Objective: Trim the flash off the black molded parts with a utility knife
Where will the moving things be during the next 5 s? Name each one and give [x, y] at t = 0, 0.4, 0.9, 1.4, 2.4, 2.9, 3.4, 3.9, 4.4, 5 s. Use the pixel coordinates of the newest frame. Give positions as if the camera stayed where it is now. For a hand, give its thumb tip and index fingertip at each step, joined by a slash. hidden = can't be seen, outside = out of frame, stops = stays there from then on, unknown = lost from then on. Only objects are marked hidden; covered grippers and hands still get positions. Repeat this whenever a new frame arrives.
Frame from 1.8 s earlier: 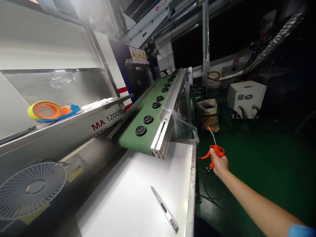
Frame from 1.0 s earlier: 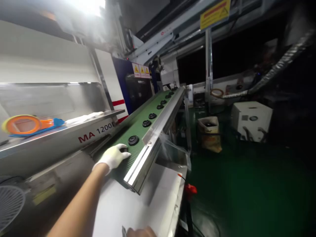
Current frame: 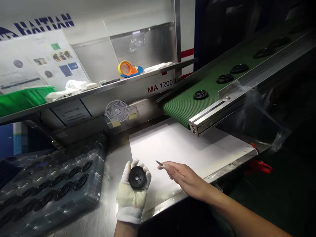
utility knife: [164, 166] [156, 174] [169, 183] [167, 182] [165, 188] [168, 183] [165, 188] stops
black molded plastic disc: [137, 178] [140, 178] [141, 175] [140, 175] [136, 173] stops
left hand: [133, 166]/[136, 162] [134, 161]/[135, 157] [135, 158]/[134, 157] [133, 160]/[136, 153] [130, 157]/[130, 156] [131, 159]/[134, 155] stops
right hand: [166, 168]/[163, 176] [151, 168]/[150, 172] [149, 171]/[152, 175] [147, 172]/[150, 176] [144, 176]/[146, 180] [146, 171]/[149, 174] [144, 175]/[147, 179] stops

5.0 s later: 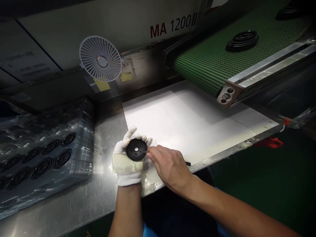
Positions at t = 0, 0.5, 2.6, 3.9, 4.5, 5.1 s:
utility knife: [165, 157] [155, 149] [211, 137] [170, 156] [169, 157] [166, 161]
black molded plastic disc: [137, 149] [129, 149] [108, 134] stops
black molded plastic disc: [242, 41] [242, 41] [182, 80] [140, 154] [142, 151] [142, 147]
left hand: [129, 138]/[133, 130] [122, 137]/[121, 132] [186, 61]/[192, 64] [135, 138]/[135, 135] [135, 138]/[140, 128] [133, 134]/[132, 131]
right hand: [149, 155]/[151, 159] [155, 150]/[155, 157] [213, 135]/[197, 132] [154, 154]/[157, 157] [154, 154]/[156, 157] [150, 158]/[153, 161]

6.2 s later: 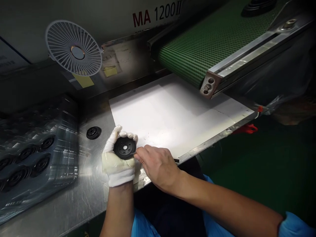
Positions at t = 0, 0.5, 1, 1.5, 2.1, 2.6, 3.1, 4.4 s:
utility knife: [155, 157] [155, 154] [154, 157] [155, 156] [156, 154] [155, 155] [155, 155] [195, 136]
black molded plastic disc: [125, 147] [125, 149] [124, 148] [126, 147] [126, 146] [127, 146] [127, 146] [138, 139]
left hand: [119, 131]/[119, 129] [117, 135]/[120, 129] [115, 135]/[114, 129] [119, 134]/[120, 129] [120, 131]/[120, 128] [120, 133]/[120, 128] [120, 135]/[121, 129] [132, 126]/[133, 121]
right hand: [137, 155]/[140, 158] [140, 153]/[142, 155] [137, 156]/[140, 158] [138, 154]/[141, 156] [139, 152]/[142, 154] [139, 152]/[142, 154] [140, 153]/[142, 155] [199, 140]/[187, 121]

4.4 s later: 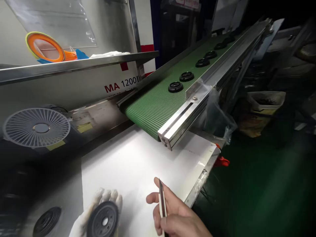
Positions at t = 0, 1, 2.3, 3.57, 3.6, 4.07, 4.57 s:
utility knife: [162, 205] [142, 225] [140, 215] [134, 216] [134, 216] [130, 227] outside
black molded plastic disc: [104, 221] outside outside outside outside outside outside
left hand: [96, 201]/[99, 191] [93, 234]/[97, 208] outside/[103, 212] outside/[94, 221] outside/[95, 224] outside outside
right hand: [163, 215]/[156, 180] outside outside [113, 228]/[118, 220] [112, 230]/[117, 221] outside/[109, 236] outside

